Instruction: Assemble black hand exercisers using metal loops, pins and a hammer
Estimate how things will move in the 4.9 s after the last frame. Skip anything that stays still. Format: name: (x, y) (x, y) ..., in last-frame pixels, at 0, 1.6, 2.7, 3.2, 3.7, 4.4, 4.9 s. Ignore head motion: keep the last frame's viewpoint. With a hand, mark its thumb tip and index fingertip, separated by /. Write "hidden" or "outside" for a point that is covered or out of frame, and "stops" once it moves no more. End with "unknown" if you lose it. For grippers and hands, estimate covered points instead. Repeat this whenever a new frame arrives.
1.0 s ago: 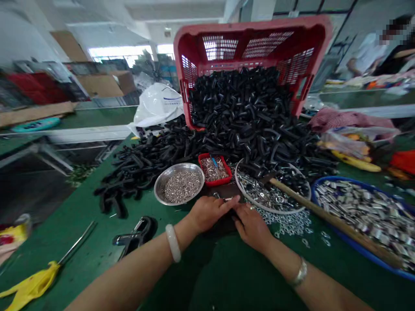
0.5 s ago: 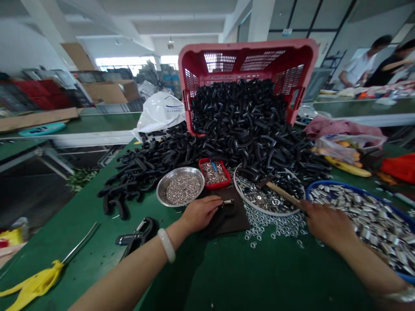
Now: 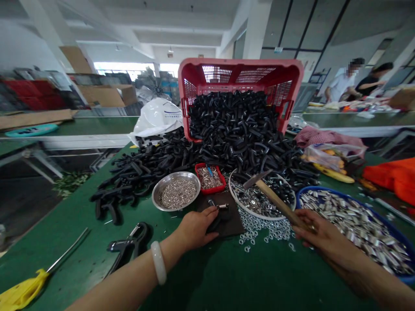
wooden-handled hammer: (289, 213) (254, 217) hidden (301, 200) (316, 214) stops
black hand exerciser: (214, 219) (211, 216) hidden hidden (139, 235) stops
shiny metal sleeve: hidden hidden hidden hidden hidden (330, 197) (282, 217)
left hand: (216, 235)/(219, 211) (212, 228)/(209, 204) unknown
right hand: (294, 225)/(288, 212) (271, 236)/(258, 213) unknown

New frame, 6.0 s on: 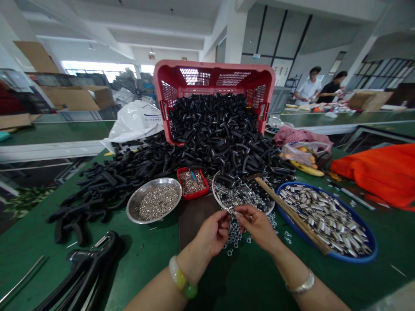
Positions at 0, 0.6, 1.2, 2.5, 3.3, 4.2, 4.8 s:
shiny metal sleeve: (235, 211) (242, 201) (245, 206) (285, 194) (259, 217) (245, 218) (243, 214)
small metal loop: (230, 210) (236, 205) (241, 209) hidden hidden hidden hidden
small metal loop: hidden hidden hidden (235, 229) (243, 224) (239, 218) (238, 220)
left hand: (227, 211)/(227, 215) (235, 206)/(234, 209) (242, 206)/(238, 215) (236, 233)/(236, 228) (241, 236)/(241, 233) (239, 218)/(237, 216) (237, 219)/(233, 219)
right hand: (237, 215)/(236, 210) (244, 201)/(244, 197) (250, 206)/(247, 202) (295, 192)/(293, 185) (258, 219)/(256, 213) (251, 220)/(250, 216) (243, 215)/(244, 208)

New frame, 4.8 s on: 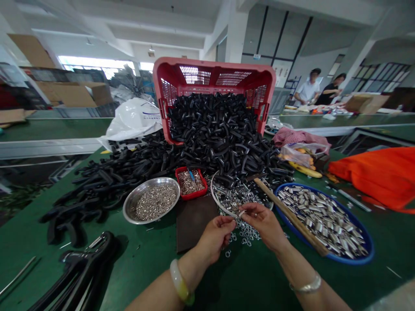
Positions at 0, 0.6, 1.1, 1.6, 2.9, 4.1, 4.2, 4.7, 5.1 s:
shiny metal sleeve: (241, 214) (252, 201) (258, 197) (216, 195) (213, 208) (210, 207) (208, 207) (196, 206) (190, 206)
black plastic exerciser handle: hidden (220, 175) (220, 176) (209, 227) (203, 231) (206, 229) (204, 228) (196, 226) (192, 226)
left hand: (236, 220)/(231, 220) (224, 185)/(225, 180) (225, 181)/(225, 177) (214, 212)/(218, 213) (206, 210)/(214, 226) (207, 206)/(213, 217) (206, 205)/(212, 216) (200, 204)/(202, 210) (193, 203)/(199, 209)
right hand: (242, 216)/(242, 208) (251, 204)/(251, 198) (255, 199)/(256, 195) (215, 199)/(214, 193) (210, 205)/(213, 204) (212, 212)/(207, 213) (213, 210)/(208, 211) (211, 193)/(211, 191) (233, 168)/(228, 165)

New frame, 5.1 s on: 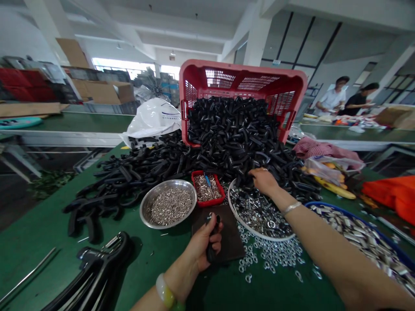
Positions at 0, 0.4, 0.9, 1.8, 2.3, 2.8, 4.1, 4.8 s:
wooden-handled hammer: (321, 239) (321, 239) (321, 239) (321, 239) (321, 239) (321, 239) (321, 239) (317, 231)
shiny metal sleeve: (210, 217) (213, 216) (213, 217) (208, 208) (206, 211) (210, 212) (230, 221) (230, 221)
black plastic exerciser handle: (212, 240) (213, 240) (212, 242) (204, 235) (207, 239) (209, 241) (208, 224) (208, 224)
black plastic exerciser piece: hidden hidden (249, 191) (216, 225) (222, 218) (222, 220) (221, 230) (221, 230)
left hand: (214, 215)/(219, 221) (216, 217)/(221, 222) (214, 217)/(219, 223) (208, 220)/(212, 227) (215, 213)/(215, 220) (218, 213)/(217, 220) (214, 202)/(209, 198) (209, 188)/(211, 186)
right hand: (255, 179)/(249, 174) (262, 200)/(257, 198) (245, 197)/(242, 190) (216, 231)/(216, 227) (222, 219)/(225, 227) (224, 220)/(225, 228) (255, 211)/(255, 207) unknown

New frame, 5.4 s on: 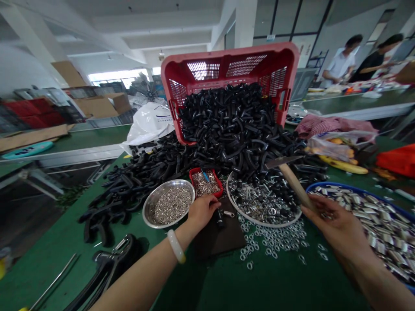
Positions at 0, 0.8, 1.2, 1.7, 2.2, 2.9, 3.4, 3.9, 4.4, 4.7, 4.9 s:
wooden-handled hammer: (308, 203) (274, 232) (267, 230) (292, 207) (306, 226) stops
shiny metal sleeve: (228, 213) (228, 217) (226, 215) (224, 209) (222, 203) (221, 199) (230, 198) (224, 202) (222, 207) (225, 209) (223, 211)
black plastic exerciser handle: (209, 219) (210, 221) (209, 219) (213, 219) (217, 217) (214, 217) (218, 221) (219, 222) (218, 225) stops
curved black exerciser handle: hidden hidden hidden hidden (151, 186) (168, 214) (198, 225) (207, 221) (212, 217) (214, 213) (215, 214)
left hand: (219, 203)/(217, 203) (221, 228)/(214, 207) (224, 230)/(212, 211) (226, 228)/(212, 209) (169, 186)/(166, 183) (176, 178)/(182, 179) (201, 189)/(206, 195) (211, 195)/(215, 204) (214, 198)/(219, 207) (217, 198)/(223, 204) (217, 200)/(222, 206)
right hand: (303, 207)/(308, 197) (269, 229)/(255, 212) (266, 228)/(252, 210) (283, 205)/(283, 194) (216, 204)/(219, 206) (210, 200)/(213, 201) (220, 200)/(224, 202) (215, 206)/(217, 205) (218, 212)/(220, 215) (218, 211)/(217, 214) (216, 214)/(215, 214)

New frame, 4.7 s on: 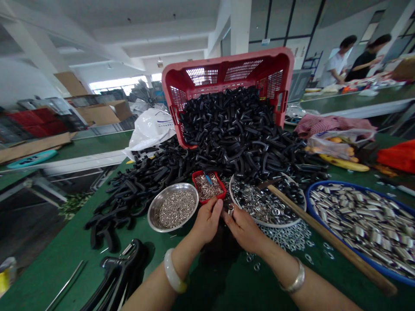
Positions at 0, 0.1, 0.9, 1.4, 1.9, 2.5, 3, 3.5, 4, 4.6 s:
wooden-handled hammer: (316, 225) (316, 225) (316, 225) (316, 225) (316, 225) (316, 225) (316, 225) (316, 225) (316, 225) (311, 233)
black plastic exerciser handle: (224, 226) (223, 227) (221, 226) (219, 230) (215, 230) (215, 230) (215, 230) (220, 231) stops
curved black exerciser handle: (221, 214) (221, 215) (219, 208) (218, 206) (218, 209) (218, 209) (218, 209) (223, 209) (220, 211) (220, 214)
left hand: (222, 200)/(227, 205) (222, 202)/(227, 208) (236, 237)/(222, 201) (226, 222)/(220, 198) (211, 192)/(209, 191) (212, 206)/(211, 207) (219, 211)/(221, 212) (224, 216)/(223, 214) (232, 244)/(222, 215) (233, 243)/(221, 207)
right hand: (223, 212)/(222, 216) (221, 216)/(220, 215) (226, 195)/(227, 206) (211, 187)/(214, 185) (218, 188)/(217, 189) (241, 214)/(239, 212) (235, 209)/(234, 209) (233, 211)/(231, 211) (242, 217)/(236, 209) (294, 213)/(293, 209)

